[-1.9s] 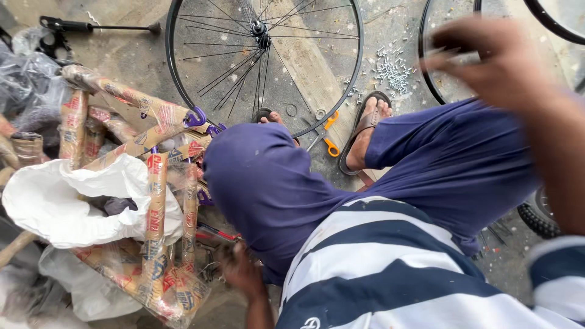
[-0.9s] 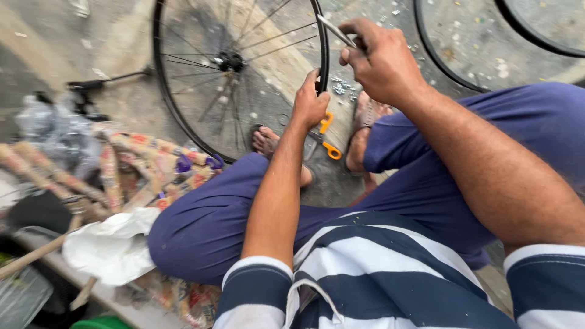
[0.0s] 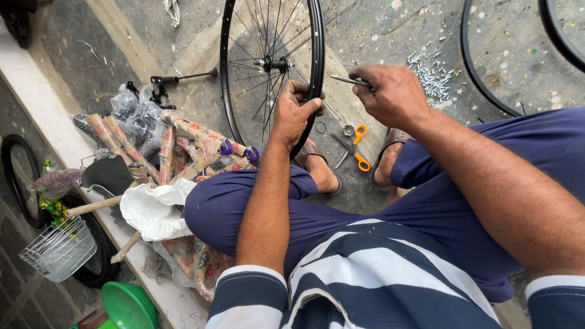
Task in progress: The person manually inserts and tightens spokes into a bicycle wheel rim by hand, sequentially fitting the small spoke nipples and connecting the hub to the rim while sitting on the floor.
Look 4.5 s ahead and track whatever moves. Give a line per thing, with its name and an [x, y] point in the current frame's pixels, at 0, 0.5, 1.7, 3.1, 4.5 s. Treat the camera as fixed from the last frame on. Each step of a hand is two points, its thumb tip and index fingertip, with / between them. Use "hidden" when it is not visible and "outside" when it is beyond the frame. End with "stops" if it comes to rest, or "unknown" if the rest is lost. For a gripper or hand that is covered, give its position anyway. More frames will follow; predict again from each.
thin metal screwdriver tool: [351, 81] [337, 83] [324, 99] [322, 88] [428, 65]
left hand: [319, 100]/[310, 89] [322, 99]/[312, 76] [326, 105]/[318, 74] [297, 87]/[324, 83] [359, 38]/[353, 42]
right hand: [355, 90]/[353, 76] [342, 92]/[341, 82] [328, 107]/[329, 97] [342, 89]/[338, 85] [380, 103]/[376, 96]

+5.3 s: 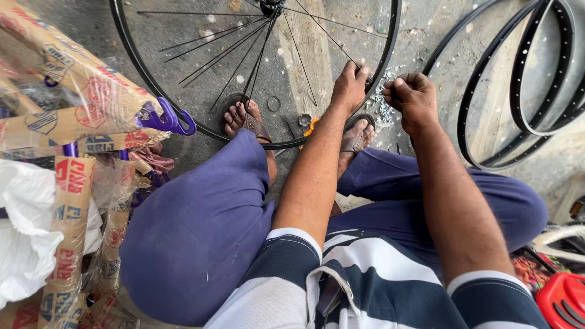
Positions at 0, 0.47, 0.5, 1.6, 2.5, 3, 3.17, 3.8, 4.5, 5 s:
black spoked bicycle wheel: [271, 8] [272, 10] [272, 9] outside outside outside outside outside outside outside
left hand: [370, 60]/[364, 61] [380, 63]/[380, 67] [381, 62]/[380, 66] [379, 58]/[378, 64] [381, 61]/[372, 72] [386, 41]/[371, 47] [381, 37]/[366, 47] [385, 30]/[375, 43] [373, 47]/[364, 54] [363, 55]/[361, 62]
right hand: [395, 78]/[396, 78] [387, 84]/[393, 77] [387, 83]/[395, 76] [380, 76]/[393, 72] [381, 83]/[398, 63] [364, 94]/[364, 84] [366, 86]/[366, 82] [363, 67]/[364, 80] [391, 97]/[393, 104] [409, 94]/[408, 98]

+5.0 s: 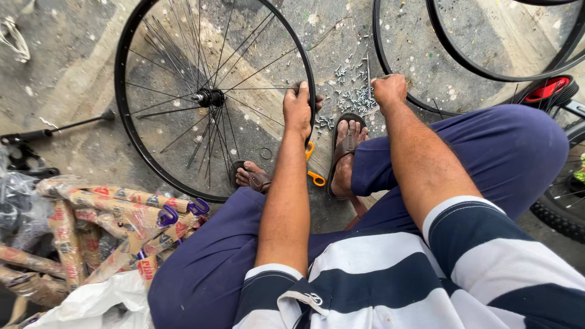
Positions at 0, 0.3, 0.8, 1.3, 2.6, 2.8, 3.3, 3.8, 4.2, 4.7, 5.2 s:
black spoked bicycle wheel: [213, 98] [212, 98] [212, 93] [217, 86] [207, 91] [204, 98] [211, 89] [219, 92] [225, 96] [231, 95] [228, 92]
left hand: [304, 80]/[309, 84] [305, 78]/[309, 83] [255, 78]/[244, 82] [237, 111]/[238, 112] [259, 111]/[266, 114] [279, 88]/[289, 87] [309, 82]/[315, 85] [306, 78]/[315, 81] [309, 74]/[316, 79] [311, 70]/[317, 75] [311, 71]/[317, 74]
right hand: [368, 77]/[374, 80] [369, 68]/[370, 68] [312, 80]/[315, 98] [320, 71]/[322, 92] [304, 78]/[310, 98] [301, 80]/[311, 99] [333, 71]/[326, 71] [337, 76]/[333, 69] [339, 67]/[343, 73] [342, 78]/[340, 74] [328, 86]/[326, 83]

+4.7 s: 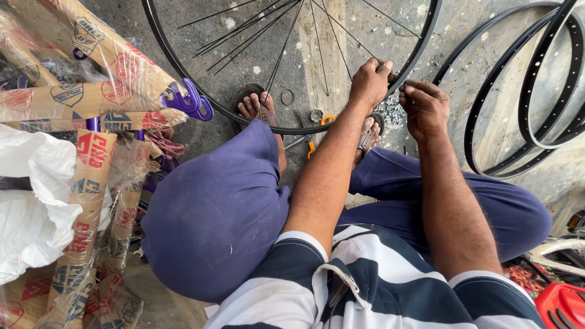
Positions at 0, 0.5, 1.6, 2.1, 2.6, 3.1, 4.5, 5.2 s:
black spoked bicycle wheel: [292, 9] [293, 3] [292, 1] [292, 1] [293, 1] outside outside outside
left hand: [392, 59]/[387, 67] [392, 59]/[387, 66] [388, 61]/[383, 66] [389, 60]/[382, 66] [389, 60]/[384, 67] [389, 58]/[380, 68] [387, 65]/[383, 73] [380, 67]/[373, 75]
right hand: [410, 88]/[409, 83] [396, 86]/[395, 82] [393, 87]/[396, 88] [393, 87]/[390, 83] [393, 81]/[394, 84] [389, 84]/[394, 82] [391, 77]/[398, 72] [410, 88]/[418, 100]

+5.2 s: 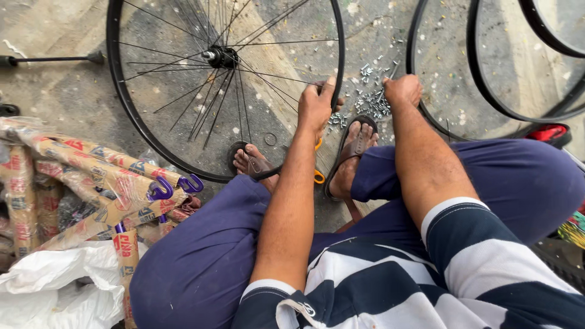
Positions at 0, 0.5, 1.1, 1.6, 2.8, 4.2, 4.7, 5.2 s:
black spoked bicycle wheel: [223, 58] [221, 57] [216, 60] [214, 57] [223, 59] [228, 50] [234, 50] [246, 59]
thin metal screwdriver tool: [393, 73] [368, 21] [303, 62] [370, 55] [351, 67] stops
left hand: [332, 80]/[333, 87] [330, 73]/[334, 81] [330, 71]/[335, 77] [327, 67]/[330, 76] [330, 83]/[328, 76] [330, 81]/[333, 84] [343, 70]/[346, 77] [347, 66]/[349, 71]
right hand: [382, 77]/[399, 83] [365, 23]/[366, 29] [306, 80]/[307, 72] [362, 66]/[364, 70] [342, 64]/[341, 74] [365, 60]/[363, 54] [372, 82]/[370, 74] [373, 75]/[378, 75]

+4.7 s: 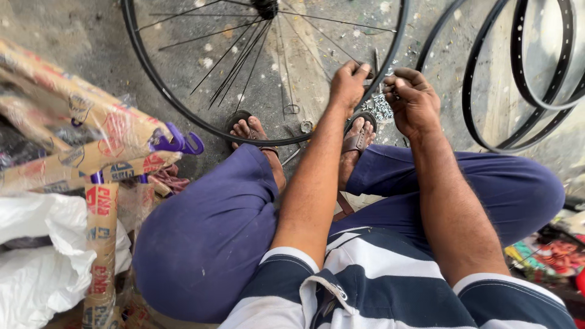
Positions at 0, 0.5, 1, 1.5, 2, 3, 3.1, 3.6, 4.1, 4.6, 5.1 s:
black spoked bicycle wheel: [265, 9] [273, 23] [271, 20] [269, 15] [268, 12] [266, 6] [266, 2] [263, 2] outside outside [262, 6]
left hand: [370, 62]/[369, 71] [376, 59]/[374, 65] [373, 64]/[370, 60] [373, 63]/[372, 61] [370, 63]/[369, 61] [369, 60]/[364, 54] [368, 61]/[364, 55] [366, 60]/[362, 56] [364, 54]/[358, 53] outside outside
right hand: [399, 80]/[398, 72] [400, 74]/[405, 75] [390, 79]/[393, 78] [384, 79]/[387, 73] [379, 81]/[382, 75] [377, 79]/[374, 72] [377, 76]/[376, 69] [372, 80]/[369, 73] [371, 74]/[363, 66] [364, 76]/[355, 67] [365, 92]/[357, 85]

